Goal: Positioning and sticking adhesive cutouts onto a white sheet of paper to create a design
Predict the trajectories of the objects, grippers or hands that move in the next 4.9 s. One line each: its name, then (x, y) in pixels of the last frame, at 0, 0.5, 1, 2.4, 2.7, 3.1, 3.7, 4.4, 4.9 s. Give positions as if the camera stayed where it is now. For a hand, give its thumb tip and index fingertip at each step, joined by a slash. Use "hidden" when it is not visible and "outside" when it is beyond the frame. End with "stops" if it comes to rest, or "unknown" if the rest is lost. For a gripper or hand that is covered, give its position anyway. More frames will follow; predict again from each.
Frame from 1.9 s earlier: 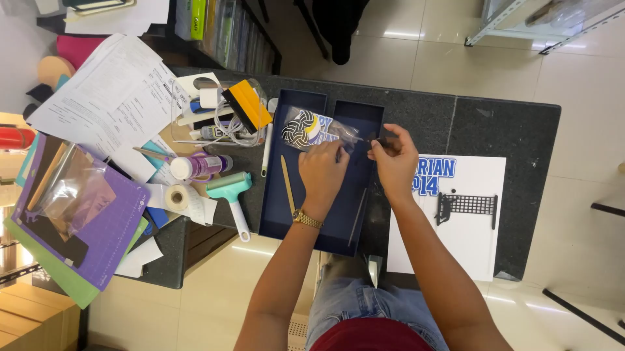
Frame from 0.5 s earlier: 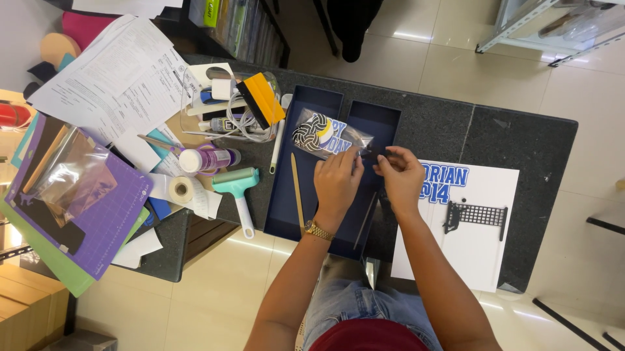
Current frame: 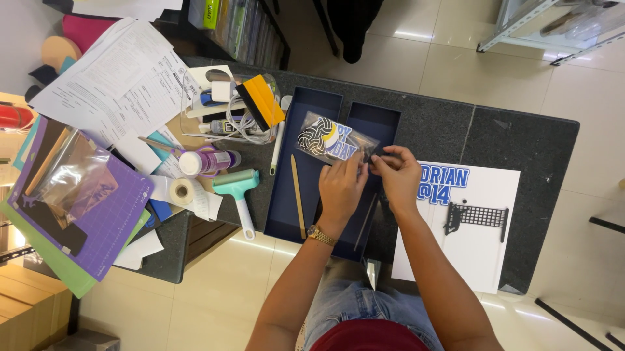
clear plastic bag of volleyball cutouts: (336, 139) (334, 142) (335, 145) (344, 153) (360, 157) (372, 139) (366, 136) stops
black player silhouette cutout: (372, 157) (368, 155) (362, 151) (359, 151) (366, 135) (375, 116) (367, 118) stops
roll of white labels: (182, 191) (182, 191) (182, 191) (182, 191) (182, 191) (182, 191) (183, 189) (185, 187) (172, 256)
white backing paper strip: (206, 205) (206, 205) (206, 205) (206, 205) (206, 205) (206, 205) (206, 205) (206, 205) (141, 238)
left hand: (364, 162)/(362, 154) (364, 164)/(361, 160) (365, 168)/(364, 163) (348, 162)/(345, 148) (366, 160)/(361, 142) (301, 201)/(299, 197) (203, 195)/(169, 174) (208, 190)/(178, 182) (149, 270)/(184, 247)
right hand: (374, 158)/(383, 149) (370, 161)/(373, 157) (369, 160)/(376, 162) (390, 163)/(387, 149) (358, 172)/(369, 150) (369, 145)/(380, 131) (433, 197)/(445, 184) (359, 265)/(354, 253) (229, 311)/(212, 271)

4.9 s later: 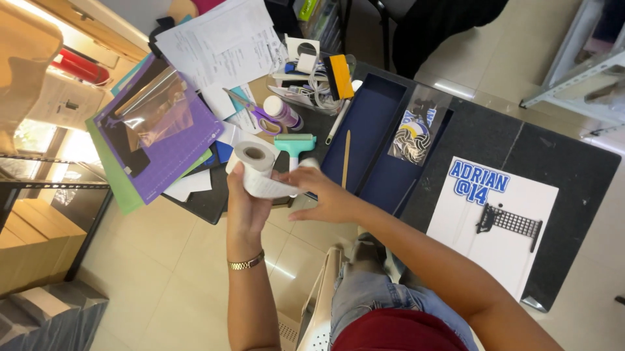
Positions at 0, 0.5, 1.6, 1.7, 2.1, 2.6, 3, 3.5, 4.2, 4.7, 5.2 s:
roll of white labels: (253, 159) (299, 154) (357, 148) stops
white backing paper strip: (234, 137) (250, 143) stops
small white adhesive label: hidden hidden hidden hidden (424, 210) (419, 210) (498, 226) (513, 220) (510, 225) stops
left hand: (236, 162)/(263, 156) (311, 154)/(291, 145) (430, 223)/(433, 206) (429, 222)/(435, 206) (421, 215)/(424, 202) (414, 209)/(410, 208) (461, 235)/(463, 211) (475, 233)/(489, 187) (472, 236)/(488, 191) stops
right hand: (287, 218)/(280, 182) (419, 229)/(414, 215) (443, 219)/(444, 207) (433, 220)/(435, 204) (426, 218)/(428, 204) (426, 210)/(426, 210) (504, 231)/(507, 230) (499, 234)/(517, 221) (504, 234)/(516, 222) (511, 235)/(520, 224) (509, 235)/(523, 223)

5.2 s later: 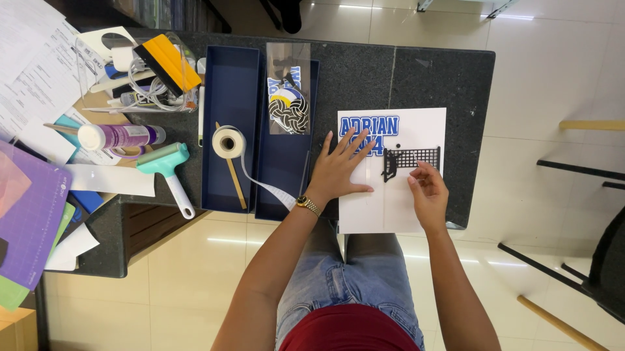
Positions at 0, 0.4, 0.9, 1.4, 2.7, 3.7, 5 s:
small white adhesive label: (409, 171) (409, 171) (409, 171) (392, 174) (369, 179) stops
right hand: (409, 178)/(417, 162) (408, 178)/(416, 162) (408, 176)/(414, 164) (394, 177)/(397, 175) (372, 179)/(375, 181) (372, 180)/(375, 181) (386, 163)/(395, 155)

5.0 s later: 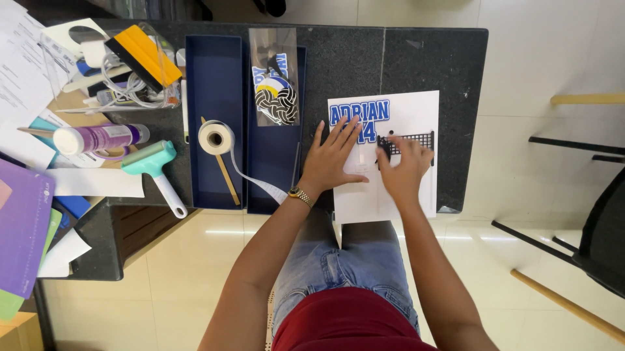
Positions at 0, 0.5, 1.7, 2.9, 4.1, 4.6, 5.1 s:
blue ADRIAN @14 cutout: (359, 119) (354, 120) (335, 135) (271, 263) (256, 244) (340, 272) (342, 277)
small white adhesive label: (362, 168) (362, 168) (369, 200) (391, 285) (362, 326) outside outside
left hand: (370, 183)/(363, 125) (362, 188)/(347, 130) (370, 189)/(361, 186) (327, 334)/(329, 317) (294, 303)/(278, 271) outside outside
right hand: (379, 151)/(388, 142) (374, 109)/(382, 104) (368, 212)/(370, 203) (415, 276)/(414, 313) (407, 275)/(438, 304) (359, 315)/(367, 317) (357, 320)/(371, 332)

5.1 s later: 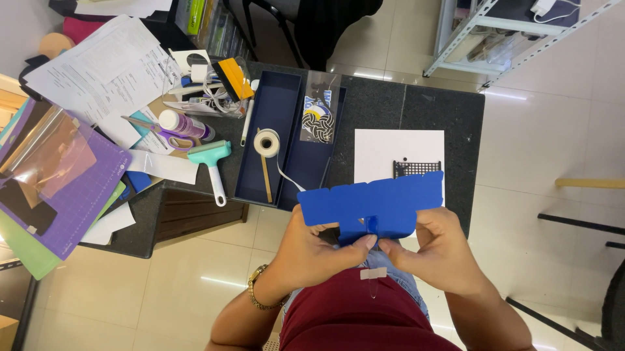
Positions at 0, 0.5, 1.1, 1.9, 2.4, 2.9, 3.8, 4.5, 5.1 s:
blue ADRIAN @14 cutout: (371, 208) (370, 206) (352, 195) (355, 169) (376, 148) (374, 153) (376, 143) stops
small white adhesive label: (373, 273) (374, 270) (373, 272) (373, 207) (352, 178) (350, 189) (379, 187) stops
left hand: (374, 235)/(367, 240) (377, 234)/(370, 239) (361, 229)/(359, 207) (368, 179)/(357, 193) (356, 173)/(352, 177) (347, 195)/(344, 180) (369, 167)/(371, 143) (378, 177)/(376, 145) (378, 176)/(377, 145)
right hand: (380, 240)/(391, 246) (380, 234)/(392, 242) (435, 219)/(417, 226) (369, 199)/(376, 189) (387, 181)/(392, 174) (386, 159)/(394, 154) (391, 140)/(387, 135) (393, 139)/(391, 132) (415, 127)/(413, 122)

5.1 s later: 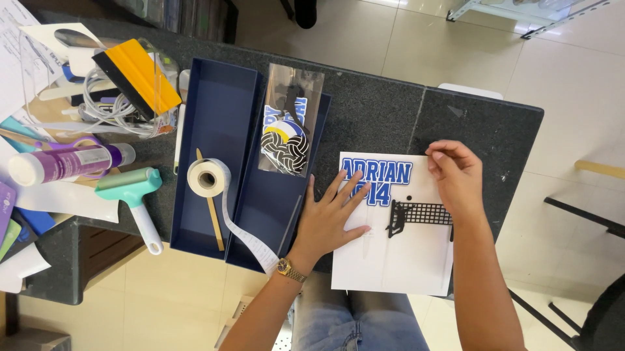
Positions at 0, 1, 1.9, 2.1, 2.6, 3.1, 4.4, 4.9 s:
left hand: (370, 226)/(372, 185) (370, 225)/(373, 184) (370, 226)/(372, 183) (372, 226)/(371, 183) (369, 227)/(370, 183) (363, 225)/(371, 183) (360, 240)/(370, 185) (358, 242)/(369, 186)
right hand: (432, 155)/(430, 148) (397, 187)/(398, 168) (396, 186)/(398, 168) (397, 200)/(396, 186) (379, 246)/(375, 237) (387, 251)/(376, 235) (346, 264)/(361, 238) (353, 254)/(370, 232)

